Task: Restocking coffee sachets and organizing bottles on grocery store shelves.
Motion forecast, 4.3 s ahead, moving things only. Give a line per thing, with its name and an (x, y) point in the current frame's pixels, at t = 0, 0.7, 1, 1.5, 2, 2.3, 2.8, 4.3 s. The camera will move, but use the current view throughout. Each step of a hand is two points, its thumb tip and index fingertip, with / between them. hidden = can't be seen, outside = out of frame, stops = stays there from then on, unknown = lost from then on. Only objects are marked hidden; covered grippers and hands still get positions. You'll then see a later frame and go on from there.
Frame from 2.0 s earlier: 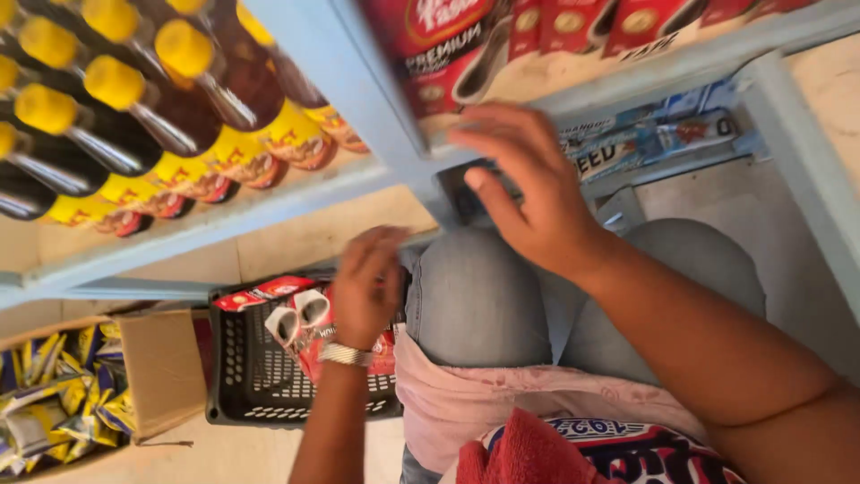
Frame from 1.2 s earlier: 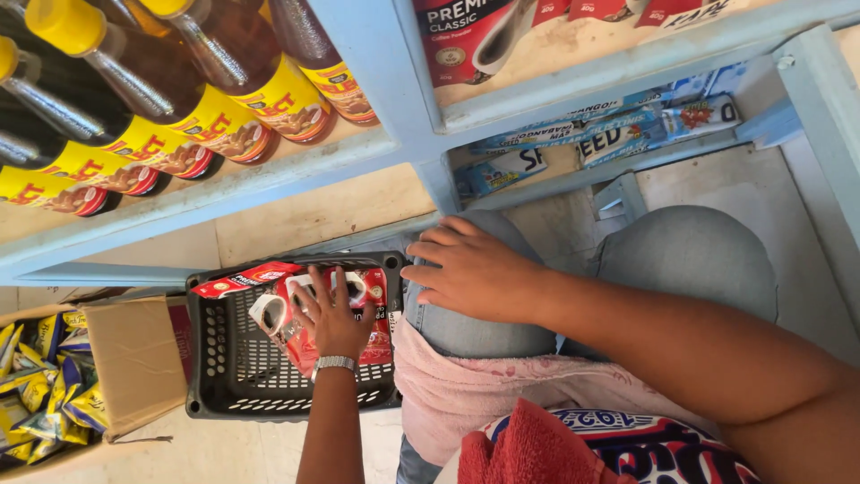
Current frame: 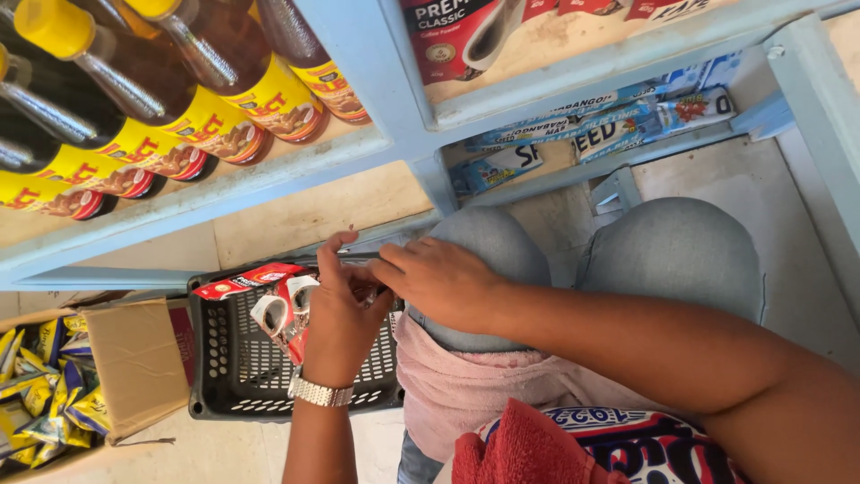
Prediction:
red Great Taste coffee sachet: (363, 289) hidden hidden outside outside outside outside outside
left hand: (396, 290)/(353, 241) (270, 301)/(252, 274) (375, 235)/(368, 226) (492, 118)/(489, 99) (519, 106)/(457, 36) (495, 104)/(472, 91) (587, 56)/(574, 14) (578, 119)/(552, 42)
right hand: (400, 293)/(378, 269) (410, 240)/(410, 222) (467, 174)/(457, 151) (546, 103)/(586, 16) (532, 130)/(560, 30) (542, 119)/(559, 44) (581, 100)/outside (525, 133)/(555, 72)

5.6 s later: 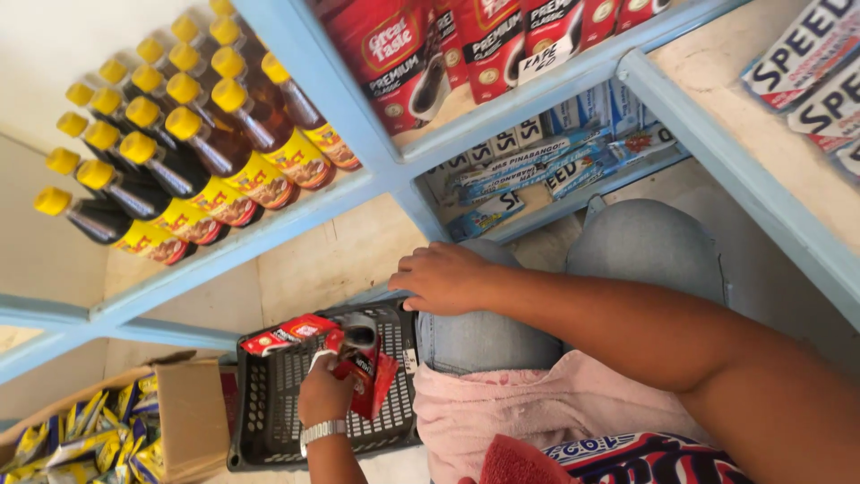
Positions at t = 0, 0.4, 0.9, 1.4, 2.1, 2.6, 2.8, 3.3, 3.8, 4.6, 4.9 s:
red Great Taste coffee sachet: (352, 352) (372, 301) (412, 132) (432, 109) (403, 69) (428, 24) (425, 32) (441, 28) (449, 20) stops
left hand: (356, 378)/(332, 361) (377, 302)/(357, 278) (406, 229)/(372, 201) (465, 166)/(445, 137) (473, 161)/(411, 120) (470, 142)/(440, 78) (487, 151)/(464, 96) (493, 132)/(466, 92) (496, 133)/(452, 78) (349, 361)/(302, 372) (381, 368)/(325, 370)
right hand: (411, 309)/(399, 290) (416, 302)/(373, 262) (441, 154)/(440, 121) (465, 111)/(486, 64) (458, 127)/(455, 59) (491, 116)/(477, 64) (494, 119)/(478, 72) (487, 123)/(478, 91) (497, 112)/(491, 81) (420, 249)/(400, 240) (414, 273)/(398, 267)

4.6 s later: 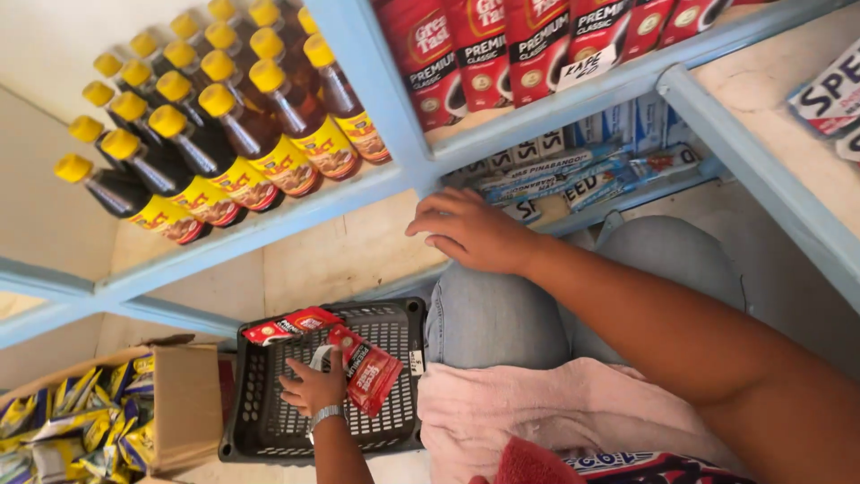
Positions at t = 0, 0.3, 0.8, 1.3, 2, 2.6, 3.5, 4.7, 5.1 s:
red Great Taste coffee sachet: (363, 370) (363, 368) (371, 322) (437, 223) (490, 34) (479, 8) (475, 40) (484, 9) (484, 9)
red Great Taste coffee sachet: (290, 325) (290, 325) (290, 325) (290, 325) (290, 325) (290, 325) (290, 325) (337, 350) (371, 276)
left hand: (338, 351)/(289, 358) (369, 361)/(313, 358) (369, 325)/(355, 302) (417, 267)/(376, 215) (504, 116)/(471, 69) (517, 125)/(507, 57) (503, 188)/(489, 129) (350, 368)/(350, 339) (359, 274)/(353, 268)
right hand: (431, 243)/(412, 231) (421, 267)/(405, 259) (433, 272)/(398, 246) (483, 184)/(483, 155) (527, 95)/(542, 67) (523, 116)/(521, 60) (515, 141)/(498, 92) (473, 175)/(453, 157) (470, 199)/(441, 156)

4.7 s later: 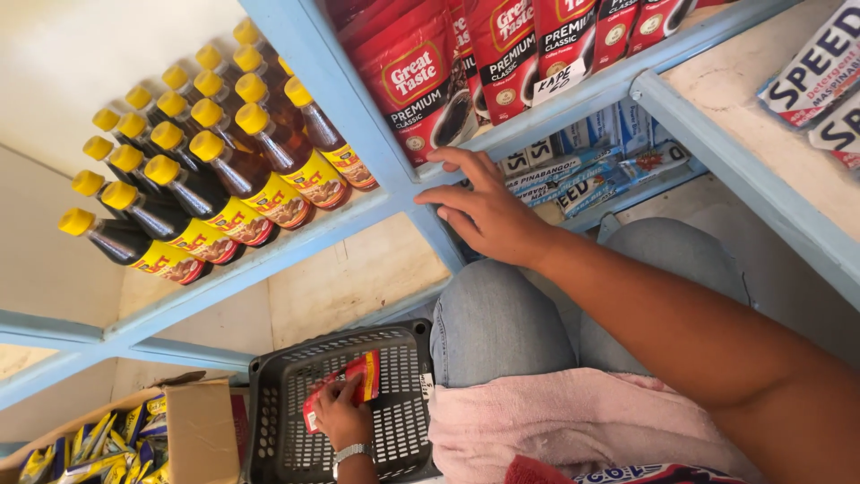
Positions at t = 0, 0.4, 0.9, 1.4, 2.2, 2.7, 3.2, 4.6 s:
red Great Taste coffee sachet: (344, 387) (362, 316) (471, 176) (541, 55) (503, 19) (490, 33) (496, 40) (492, 52)
left hand: (359, 404)/(357, 375) (352, 314)/(347, 308) (457, 212)/(436, 182) (478, 122)/(466, 125) (491, 117)/(456, 57) (507, 145)/(498, 108) (500, 139)/(475, 80) (426, 118)/(435, 140)
right hand: (442, 215)/(421, 201) (441, 238)/(406, 202) (482, 180)/(477, 150) (521, 135)/(518, 86) (525, 148)/(509, 110) (510, 160)/(513, 114) (515, 165)/(517, 117) (534, 195)/(536, 129)

